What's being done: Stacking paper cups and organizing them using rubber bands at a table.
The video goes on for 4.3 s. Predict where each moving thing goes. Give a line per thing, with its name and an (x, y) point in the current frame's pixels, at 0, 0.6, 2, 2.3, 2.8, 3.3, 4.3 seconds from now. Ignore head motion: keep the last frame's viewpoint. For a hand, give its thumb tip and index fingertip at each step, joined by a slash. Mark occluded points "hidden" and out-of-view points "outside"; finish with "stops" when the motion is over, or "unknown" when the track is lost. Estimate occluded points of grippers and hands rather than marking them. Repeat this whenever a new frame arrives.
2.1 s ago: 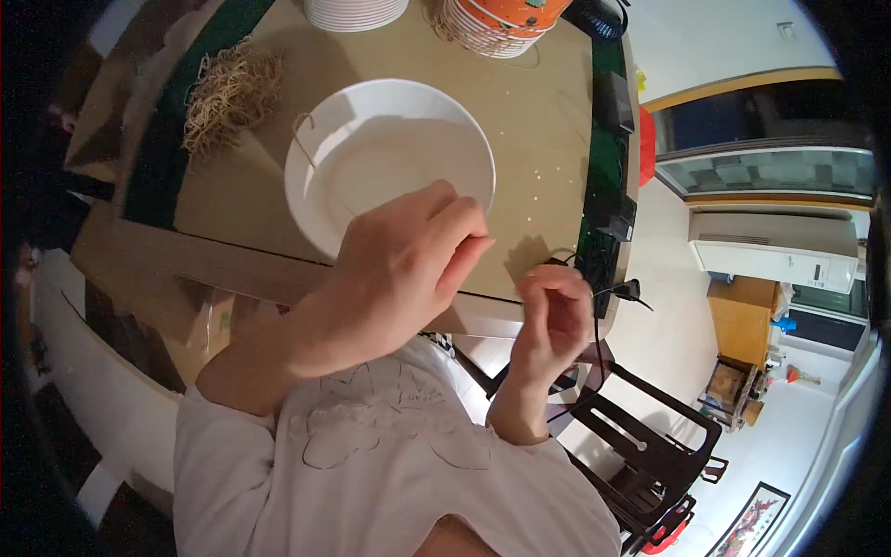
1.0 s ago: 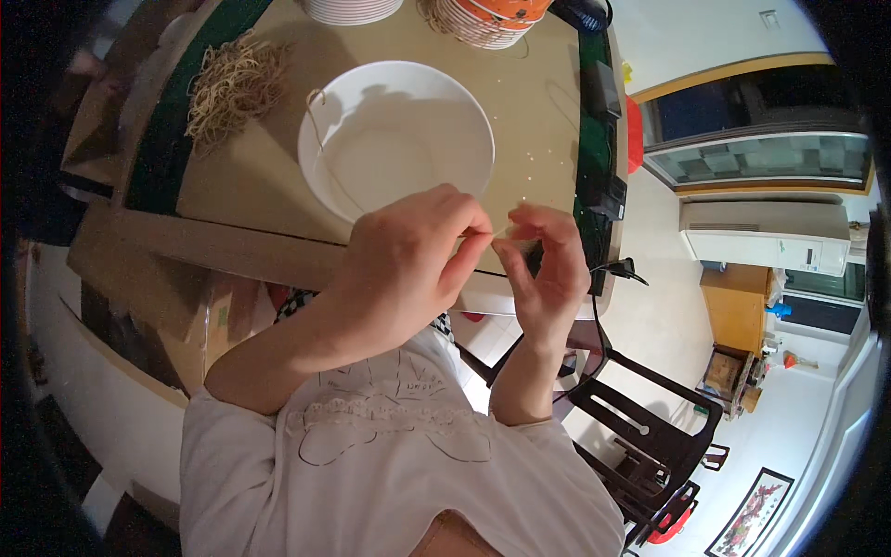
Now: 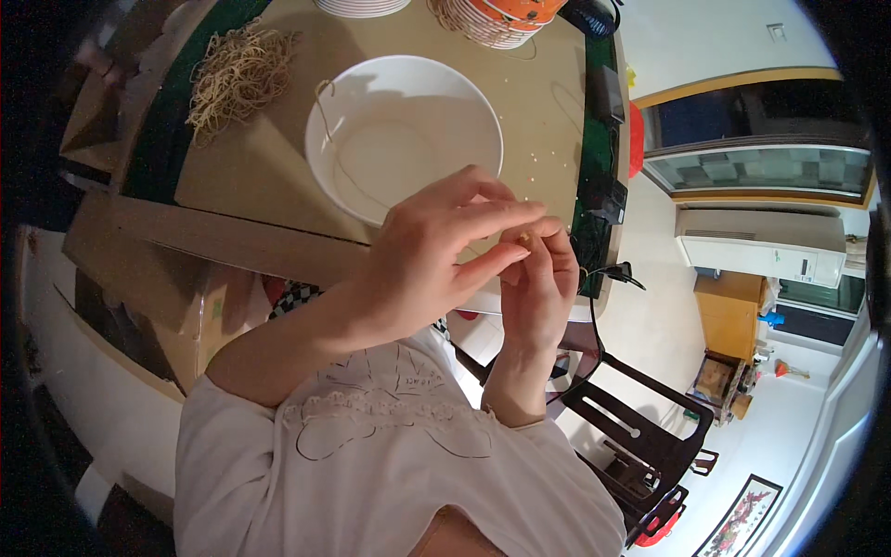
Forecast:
orange paper bucket with white inside: (404, 136) (404, 136) (408, 125) (410, 124) (411, 125) (417, 120) (419, 117)
tan twine string: (341, 164) (366, 163) (373, 160) (375, 161) (378, 159) (377, 154) (387, 142)
left hand: (511, 233)/(524, 215) (500, 188)/(485, 186) (468, 202)/(466, 195) (466, 200)/(461, 187) (467, 199)/(463, 180) (463, 193)/(461, 173) (481, 206)/(460, 174)
right hand: (536, 235)/(527, 229) (511, 221)/(517, 216) (490, 204)/(491, 197) (491, 204)/(490, 198) (502, 200)/(503, 192) (486, 185)/(483, 175) (485, 181)/(486, 176)

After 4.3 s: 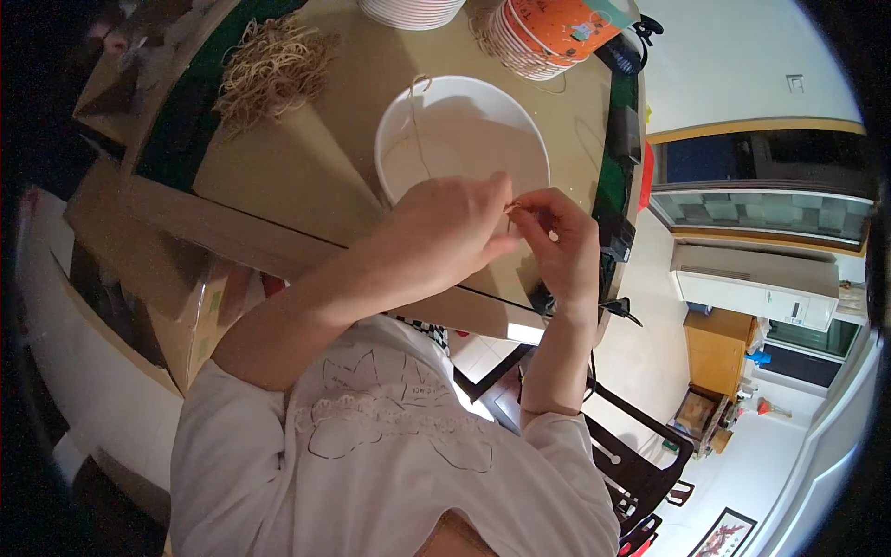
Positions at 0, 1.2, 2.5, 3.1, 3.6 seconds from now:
tan twine string: (425, 164) (457, 173) (397, 168) (390, 157) (430, 167)
left hand: (510, 240)/(494, 207) (527, 250)/(530, 221) (509, 237)/(498, 225) (507, 241)/(507, 233) (512, 246)/(511, 236)
right hand: (513, 214)/(514, 210) (552, 233)/(554, 223) (545, 219)/(542, 206) (542, 227)/(541, 212) (539, 232)/(540, 221)

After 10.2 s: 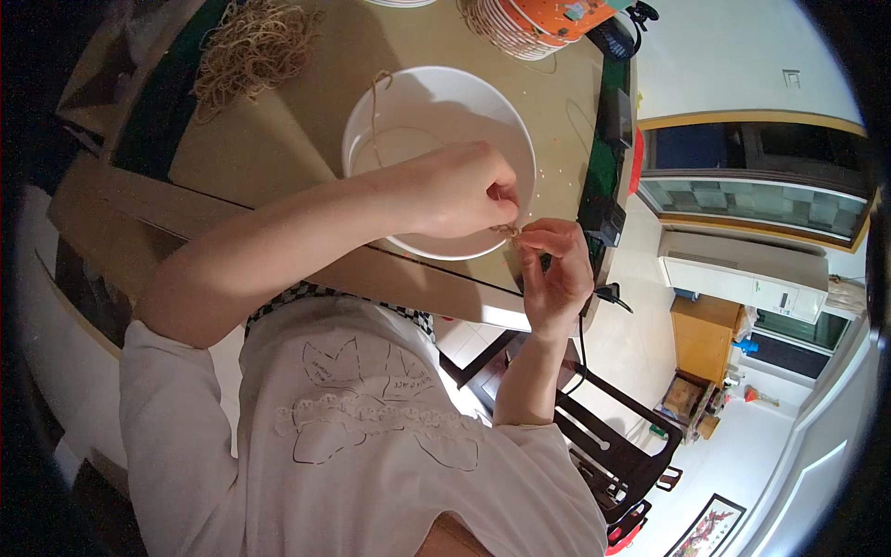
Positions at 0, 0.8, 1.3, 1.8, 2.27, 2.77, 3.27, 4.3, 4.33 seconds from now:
orange paper bucket with white inside: (439, 136) (439, 136) (448, 125) (433, 121) (424, 124) (431, 124) (435, 120) (455, 128) (457, 128)
tan twine string: (377, 150) (385, 148) (401, 145) (506, 208) (370, 147) (377, 147) (374, 141) (387, 139) (395, 143)
left hand: (504, 218)/(499, 213) (514, 207)/(508, 203) (518, 206)/(508, 195) (496, 195)/(491, 194) (507, 187)/(499, 185) (501, 163)/(493, 166) (515, 186)/(503, 185) (520, 212)/(523, 199) (521, 214)/(522, 202)
right hand: (514, 243)/(524, 236) (499, 232)/(513, 221) (502, 229)/(512, 223) (504, 231)/(513, 225) (500, 219)/(521, 193) (503, 217)/(513, 199) (520, 203)/(527, 195) (548, 208)/(550, 201) (549, 209)/(549, 201)

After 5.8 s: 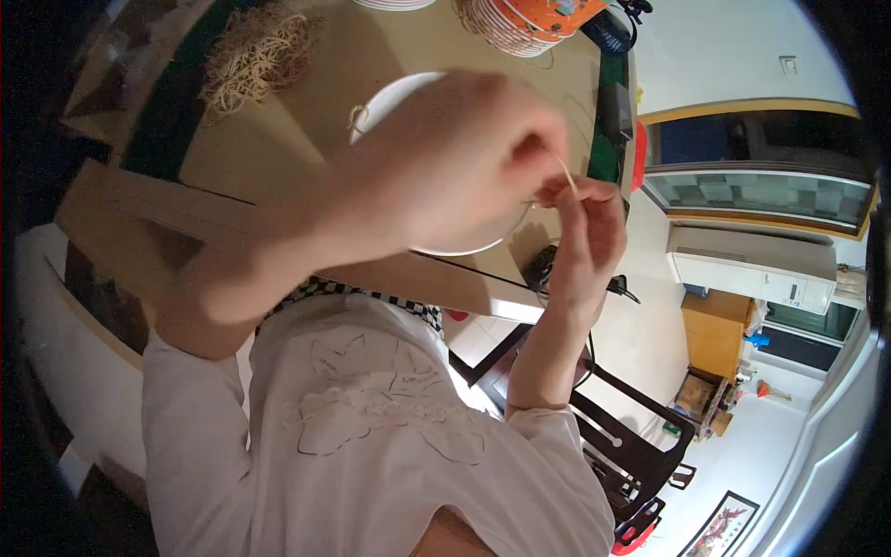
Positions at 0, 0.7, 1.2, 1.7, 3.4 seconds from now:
orange paper bucket with white inside: (443, 164) (467, 194) (469, 234) outside outside
tan twine string: (564, 170) (383, 167) (377, 214) hidden hidden
left hand: (540, 163)/(538, 161) (408, 138)/(402, 141) (404, 139)/(397, 153) (401, 116)/(400, 111) unknown
right hand: (565, 190)/(566, 190) (516, 189)/(510, 162) (514, 205)/(499, 175) (740, 69)/(762, 45) (720, 32)/(721, 17)

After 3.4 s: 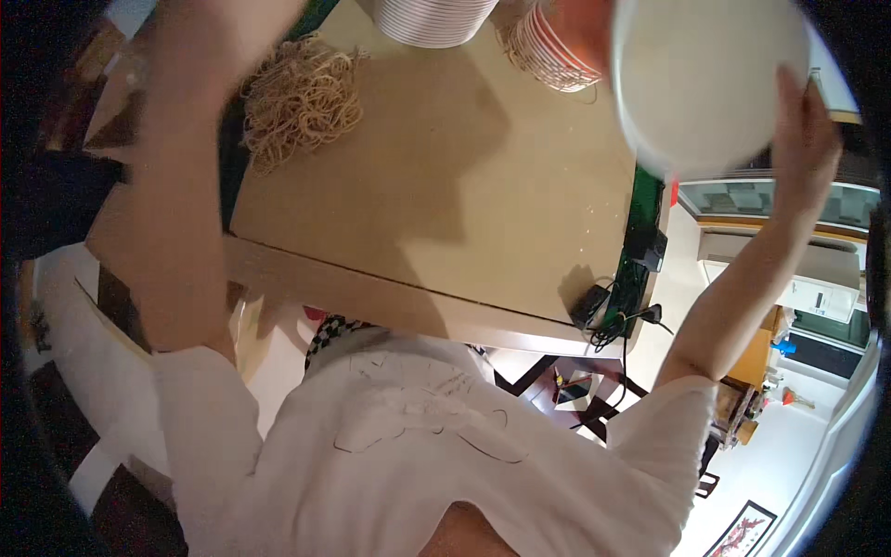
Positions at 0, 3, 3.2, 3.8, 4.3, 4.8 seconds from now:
orange paper bucket with white inside: (707, 77) (516, 235) stops
tan twine string: hidden (352, 179) (362, 187) (246, 83) (210, 152) (280, 112)
right hand: (769, 93)/(771, 74) (356, 203)/(353, 191) (364, 205)/(364, 189) (422, 1)/(422, 2) (326, 95)/(331, 55) (298, 121)/(299, 121)

